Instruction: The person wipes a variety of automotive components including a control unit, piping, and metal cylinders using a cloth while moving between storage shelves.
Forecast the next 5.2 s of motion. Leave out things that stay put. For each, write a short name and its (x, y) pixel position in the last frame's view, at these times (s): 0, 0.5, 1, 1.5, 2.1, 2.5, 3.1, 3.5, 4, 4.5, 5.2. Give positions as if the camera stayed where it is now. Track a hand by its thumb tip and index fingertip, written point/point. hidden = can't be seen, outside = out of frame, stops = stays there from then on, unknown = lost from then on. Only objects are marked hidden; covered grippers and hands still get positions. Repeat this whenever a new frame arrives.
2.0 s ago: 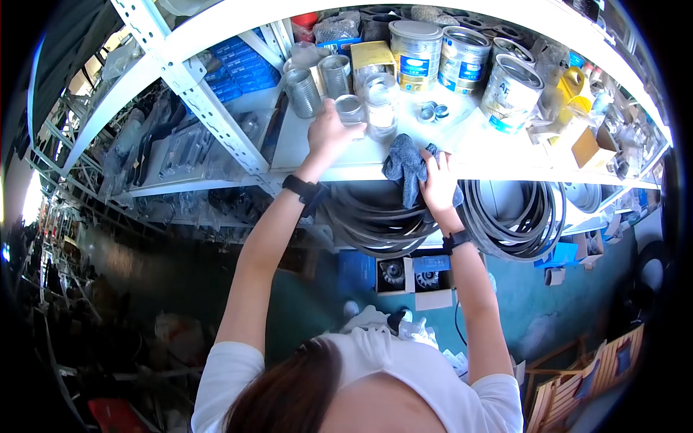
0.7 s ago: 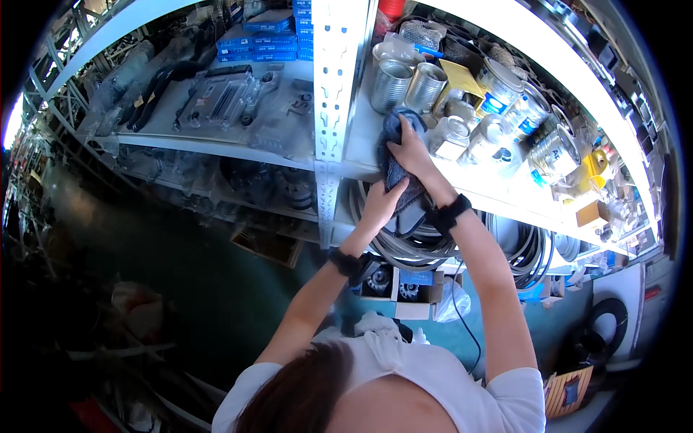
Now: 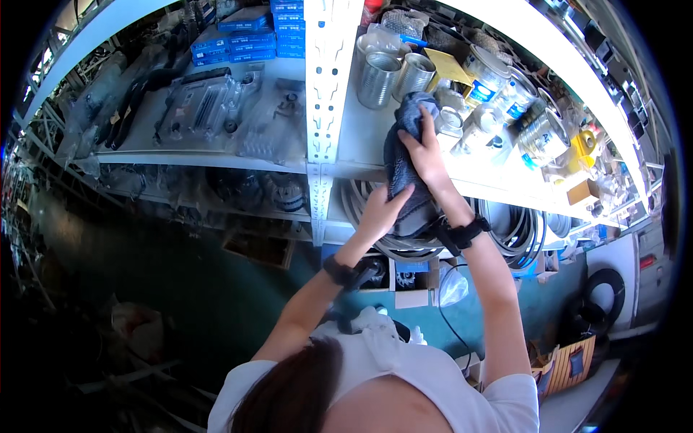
dark grey cloth: (405, 162) (361, 166) (373, 177) (459, 205) (340, 176) (420, 189) (498, 232) (482, 251) (478, 244) (394, 201) (392, 203)
left hand: (411, 188)/(404, 194) (370, 179)/(368, 186) (391, 220)/(387, 224) (448, 251)/(438, 246) (362, 245)/(355, 236) (429, 252)/(416, 244) (478, 262)/(471, 256) (446, 293)/(443, 277) (404, 298)/(404, 293) (279, 320)/(278, 315) (251, 305)/(238, 296)
right hand: (400, 134)/(417, 107) (342, 142)/(344, 111) (368, 180)/(362, 147) (454, 212)/(468, 185) (344, 203)/(328, 182) (423, 215)/(415, 197) (500, 228)/(516, 213) (503, 259)/(509, 226) (498, 236)/(495, 217) (399, 170)/(403, 146) (384, 172)/(390, 151)

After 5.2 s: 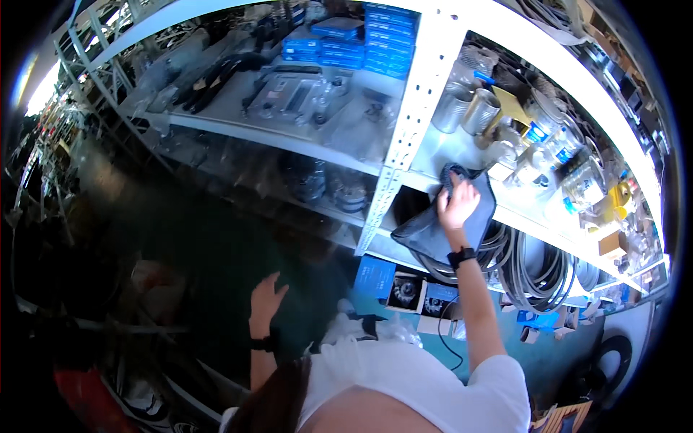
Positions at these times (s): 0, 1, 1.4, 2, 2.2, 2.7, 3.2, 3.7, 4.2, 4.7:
dark grey cloth: (444, 222) (440, 224) (423, 213) (402, 142) (405, 160) (360, 211) (398, 137) (358, 217) (383, 162) (364, 216)
left hand: (288, 289)/(277, 278) (386, 177)/(388, 150) (369, 251)/(375, 216) (409, 194)/(412, 184) (406, 205)/(406, 196) (377, 268)/(380, 261) (394, 179)/(396, 168) (351, 264)/(358, 261) (373, 219)/(377, 208) (332, 251)/(341, 245)
right hand: (443, 192)/(452, 174) (463, 202)/(473, 190) (438, 218)/(450, 205) (409, 84)/(413, 80) (397, 108)/(404, 104) (347, 172)/(338, 156) (406, 87)/(403, 79) (366, 173)/(346, 146) (403, 141)/(399, 119) (386, 223)/(386, 189)

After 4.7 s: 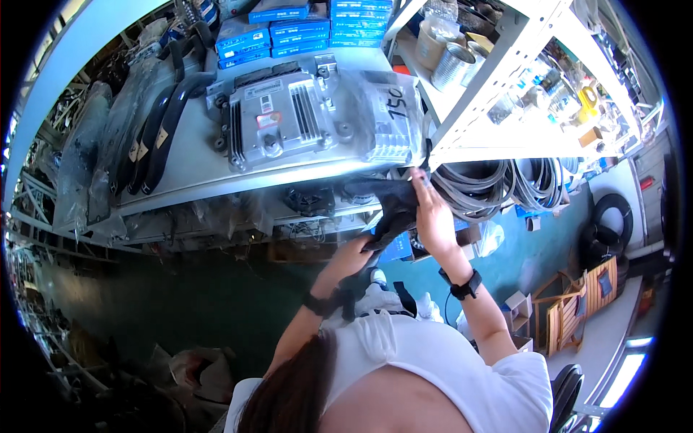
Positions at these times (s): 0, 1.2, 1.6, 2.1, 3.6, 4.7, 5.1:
dark grey cloth: (394, 206) (472, 163) (452, 177) (445, 172) (406, 238) stops
left hand: (373, 252)/(375, 241) (408, 178)/(413, 158) (414, 218)/(417, 204) (413, 221)/(414, 210) (397, 238)/(388, 224) (400, 242)/(391, 227) (398, 244)/(389, 230)
right hand: (427, 205)/(416, 174) (479, 160)/(485, 143) (458, 167)/(461, 150) (444, 164)/(448, 146) (446, 144)/(446, 142) (454, 142)/(454, 139) (456, 146)/(451, 136)

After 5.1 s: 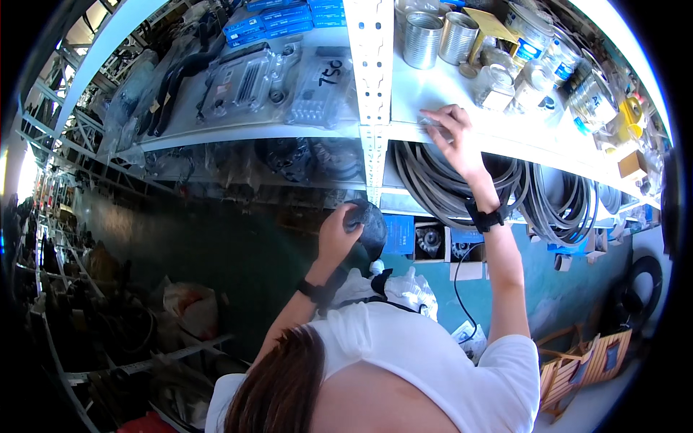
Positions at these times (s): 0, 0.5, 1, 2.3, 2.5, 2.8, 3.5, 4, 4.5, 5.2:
dark grey cloth: (369, 225) (360, 189) (374, 192) (339, 88) (325, 98) (289, 121) (311, 113) (308, 114) (307, 116) (319, 106)
left hand: (362, 226)/(355, 209) (364, 193)/(351, 173) (335, 197)/(321, 168) (266, 147)/(242, 120) (264, 148)/(243, 120) (265, 152)/(243, 123) (241, 129)/(231, 106) (260, 100)/(266, 80) (284, 97)/(266, 73) (260, 109)/(253, 94)
right hand: (435, 131)/(429, 119) (373, 214)/(374, 175) (381, 187)/(399, 158) (317, 50)/(329, 37) (291, 72)/(300, 57) (285, 106)/(292, 88) (297, 70)/(315, 51) (298, 75)/(313, 57) (295, 75)/(312, 57) (289, 61)/(297, 48)

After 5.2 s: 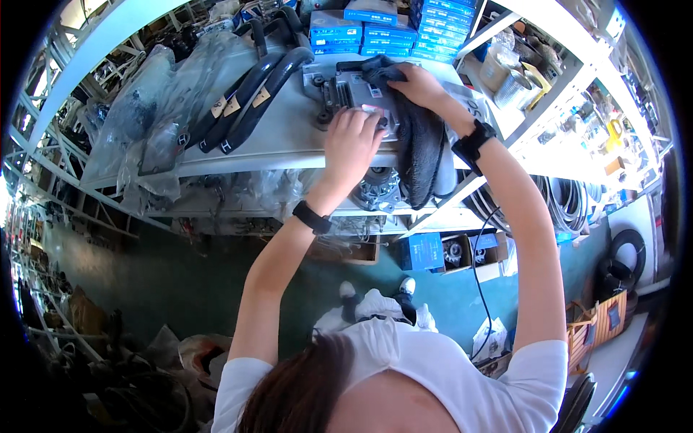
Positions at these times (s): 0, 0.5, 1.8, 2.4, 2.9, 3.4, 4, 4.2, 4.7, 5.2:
dark grey cloth: (418, 135) (431, 127) (440, 110) (431, 128) (428, 123) (427, 118) (493, 165) (472, 205) (421, 182) (390, 219)
left hand: (384, 134)/(379, 115) (390, 136)/(385, 112) (392, 144)/(389, 110) (390, 142)/(382, 112) (390, 142)/(383, 111) (380, 142)/(372, 108) (426, 224)/(425, 180) (447, 255)/(440, 205) (427, 240)/(423, 218) (395, 235)/(393, 220)
right hand: (390, 85)/(392, 73) (421, 83)/(421, 71) (433, 67)/(425, 61) (428, 113)/(411, 100) (423, 132)/(422, 117) (440, 134)/(435, 107) (514, 172)/(523, 155) (502, 200)/(504, 187) (424, 180)/(431, 154) (401, 172)/(404, 153)

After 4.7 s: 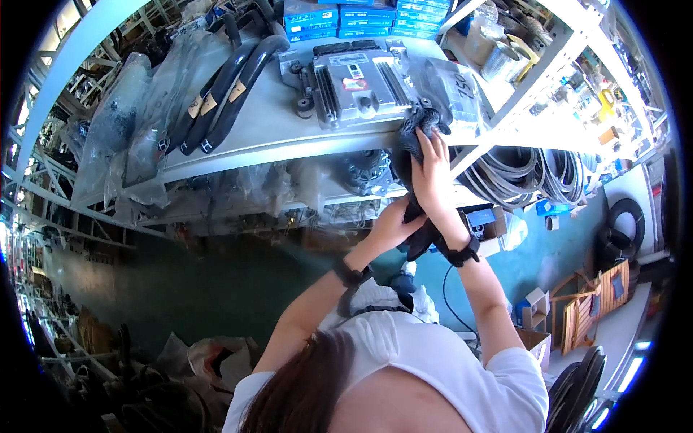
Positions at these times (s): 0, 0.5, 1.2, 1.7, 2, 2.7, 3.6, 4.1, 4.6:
dark grey cloth: (413, 162) (384, 202) (206, 216) (223, 226) (299, 220) (416, 168) (313, 160) (221, 220) (258, 220)
left hand: (424, 221)/(418, 199) (390, 218)/(387, 203) (256, 249)/(241, 238) (237, 241)/(219, 233) (255, 215)/(257, 213) (407, 199)/(399, 190) (309, 200)/(306, 192) (249, 250)/(245, 243) (242, 252)/(237, 244)
right hand: (416, 160)/(420, 132) (391, 153)/(392, 133) (224, 230)/(210, 215) (246, 236)/(233, 221) (319, 203)/(317, 187) (424, 169)/(432, 139) (294, 170)/(277, 143) (236, 238)/(208, 216) (280, 221)/(263, 186)

